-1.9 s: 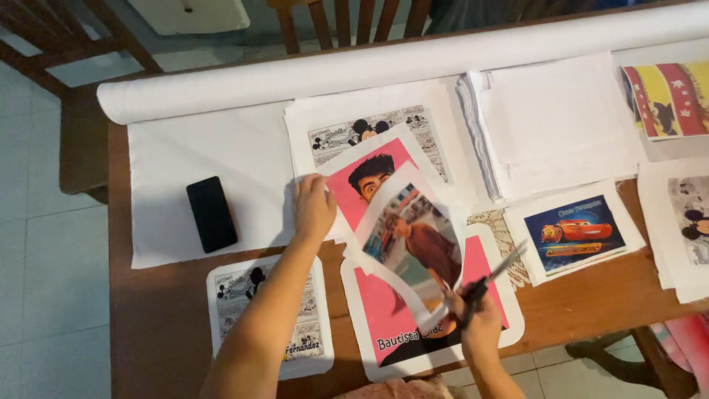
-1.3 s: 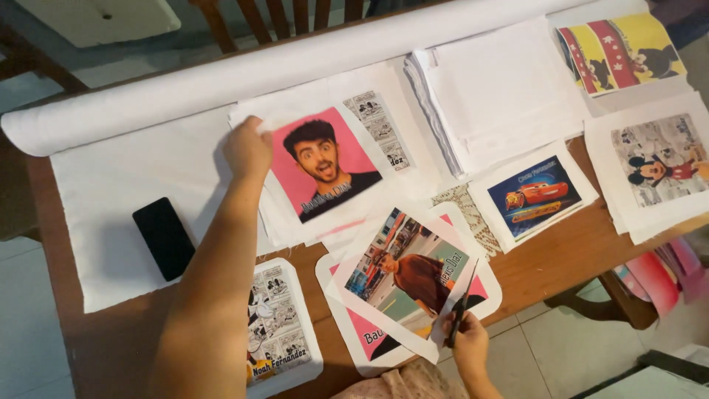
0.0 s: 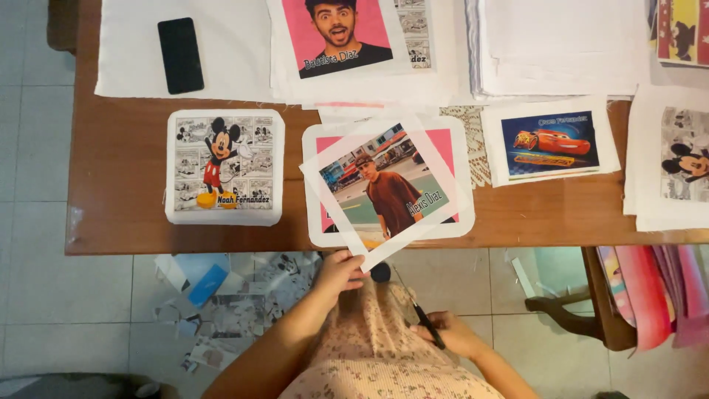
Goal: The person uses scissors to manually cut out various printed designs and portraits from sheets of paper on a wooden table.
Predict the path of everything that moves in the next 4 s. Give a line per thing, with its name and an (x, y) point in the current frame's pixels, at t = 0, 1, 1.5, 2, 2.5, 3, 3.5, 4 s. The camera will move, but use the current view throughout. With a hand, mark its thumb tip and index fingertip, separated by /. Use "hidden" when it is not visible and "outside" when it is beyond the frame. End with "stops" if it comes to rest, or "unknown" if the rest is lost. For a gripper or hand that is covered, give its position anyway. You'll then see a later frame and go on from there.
black-handled scissors: (418, 309) (385, 301) (386, 304) (387, 302) (386, 300) (384, 296) (380, 291) (376, 284)
left hand: (363, 257)/(364, 255) (362, 266)/(366, 268) (365, 268)/(367, 273) (365, 269)/(368, 273) (368, 274)/(366, 277) (370, 278)/(368, 280) stops
right hand: (408, 326)/(434, 337) (374, 316)/(400, 330) (375, 320)/(393, 338) (377, 322)/(398, 339) (375, 325)/(397, 335) (373, 321)/(394, 329) (373, 317)/(393, 323) (369, 310)/(387, 316)

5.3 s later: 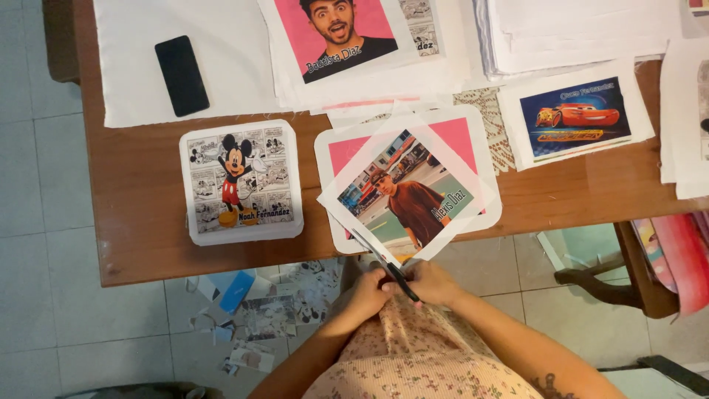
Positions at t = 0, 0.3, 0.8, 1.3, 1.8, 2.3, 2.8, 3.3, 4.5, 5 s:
black-handled scissors: (389, 266) (386, 264) (379, 259) (371, 254) (367, 248) (361, 243) (357, 240) (350, 235) (339, 220) (472, 161)
thin white trimmed strip: hidden hidden hidden hidden hidden (391, 280) (390, 280) (388, 277) (376, 274) hidden
left hand: (392, 287)/(392, 284) (394, 285)/(391, 284) (395, 286)/(390, 286) (401, 287)/(395, 289) (401, 283)/(397, 287) (399, 290)/(396, 286) (399, 291)/(394, 291) (400, 293)/(394, 293) (380, 296)/(380, 296) (311, 293)/(310, 301)
right hand: (396, 290)/(404, 300) (396, 286)/(401, 297) (388, 282)/(397, 291) (373, 274)/(385, 278) (364, 269)/(378, 268) (364, 265)/(379, 271) (365, 259)/(374, 263) (358, 257)/(365, 263) (334, 241)/(362, 250) (479, 191)/(480, 184)

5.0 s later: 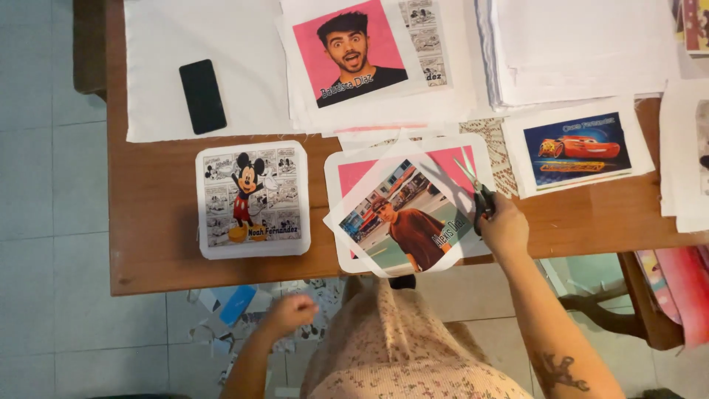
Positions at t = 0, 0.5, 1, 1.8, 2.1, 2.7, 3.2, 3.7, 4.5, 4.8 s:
black-handled scissors: (477, 186) (467, 186) (441, 141) (491, 259) (451, 318) (423, 315) (410, 308) stops
Alexis Diaz street portrait print: (405, 221) (407, 221) (418, 213) (420, 201) stops
left hand: (316, 309)/(315, 317) (360, 201)/(350, 187) (359, 219)/(349, 220) (367, 204)/(326, 175) (380, 254)/(379, 257) (390, 270)/(388, 274) (391, 272)/(387, 270) stops
right hand: (484, 215)/(485, 209) (477, 214)/(484, 208) (469, 168)/(474, 156) (473, 274)/(482, 278) (442, 340)/(458, 351) (415, 333)/(441, 344) (400, 329)/(418, 338) stops

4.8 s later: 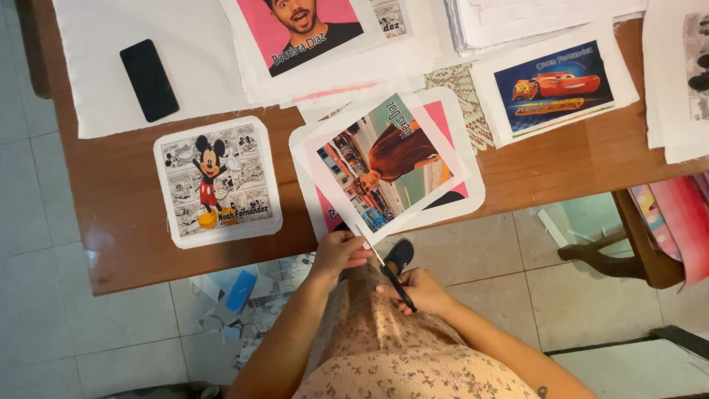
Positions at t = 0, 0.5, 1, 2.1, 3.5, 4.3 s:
black-handled scissors: (388, 272) (385, 267) (383, 263) (373, 250) (353, 229) (342, 222)
right hand: (375, 293)/(396, 302) (371, 288)/(392, 297) (369, 284)/(390, 291) (363, 275)/(382, 280) (357, 249)/(362, 259) (348, 243)/(355, 256)

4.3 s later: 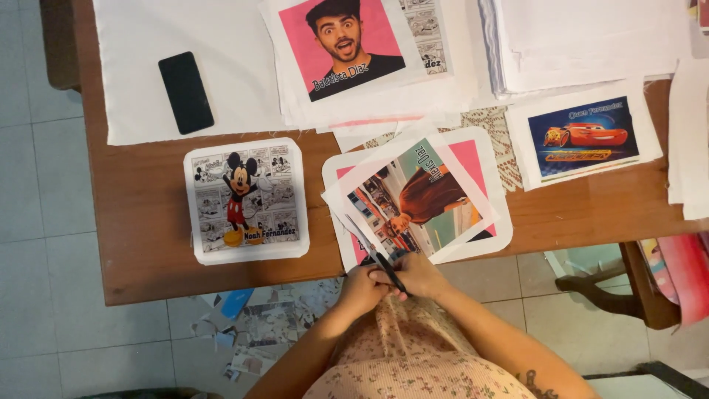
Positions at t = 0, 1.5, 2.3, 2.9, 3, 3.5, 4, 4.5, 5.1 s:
black-handled scissors: (377, 256) (363, 237) (353, 221) (349, 217) (347, 216) (402, 185) (480, 176) (480, 176) (428, 106)
thin white trimmed strip: hidden (388, 276) (385, 268) (384, 266) (385, 265) (332, 281) hidden hidden hidden
left hand: (388, 285)/(383, 283) (390, 287)/(382, 287) (392, 288)/(385, 286) (392, 288)/(387, 284) (392, 288)/(386, 285) (311, 319)/(312, 331) (331, 227)/(331, 225) (369, 175)/(362, 157) (363, 225)/(351, 229)
right hand: (382, 278)/(387, 291) (358, 256)/(376, 266) (343, 240)/(366, 250) (351, 236)/(360, 243) (348, 241)/(359, 249) (404, 202)/(422, 208) (487, 206)/(495, 198) (484, 201)/(492, 192) (450, 133)/(454, 114)

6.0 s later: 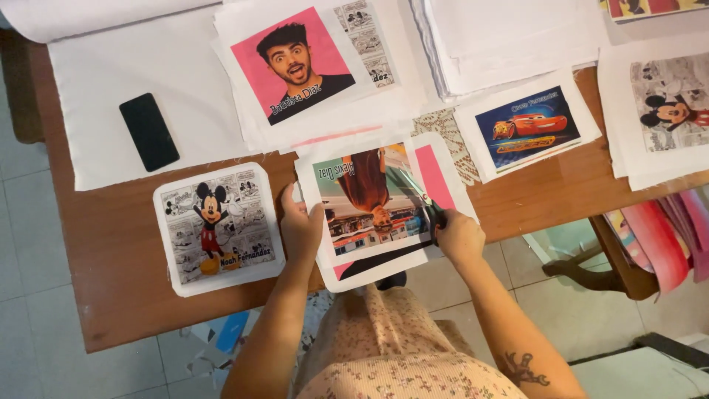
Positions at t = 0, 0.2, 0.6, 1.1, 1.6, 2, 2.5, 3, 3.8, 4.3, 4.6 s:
black-handled scissors: (428, 202) (435, 196) (437, 244) (407, 315) (386, 312) (385, 313) (385, 313) (383, 308) (376, 299) (374, 295) (370, 292)
Alexis Diaz street portrait print: (371, 199) (377, 199) (382, 201) (384, 203) (385, 203) (386, 205) (386, 204) (386, 203) (386, 206) stops
left hand: (322, 206)/(293, 186) (332, 236)/(317, 228) (359, 262)/(351, 265) (364, 276)/(366, 277) (361, 279)/(363, 282) (362, 280)/(365, 283) (362, 279)/(366, 284) (364, 283)/(364, 284) (365, 284)/(363, 287) (363, 286)/(361, 292) (364, 290)/(364, 293)
right hand: (438, 229)/(444, 221) (445, 222)/(451, 213) (425, 264)/(433, 263) (403, 335)/(423, 345) (375, 329)/(395, 341) (373, 330)/(392, 345) (374, 330)/(396, 349) (370, 329)/(389, 338) (365, 322)/(387, 330) (360, 316)/(385, 324) (359, 316)/(382, 323)

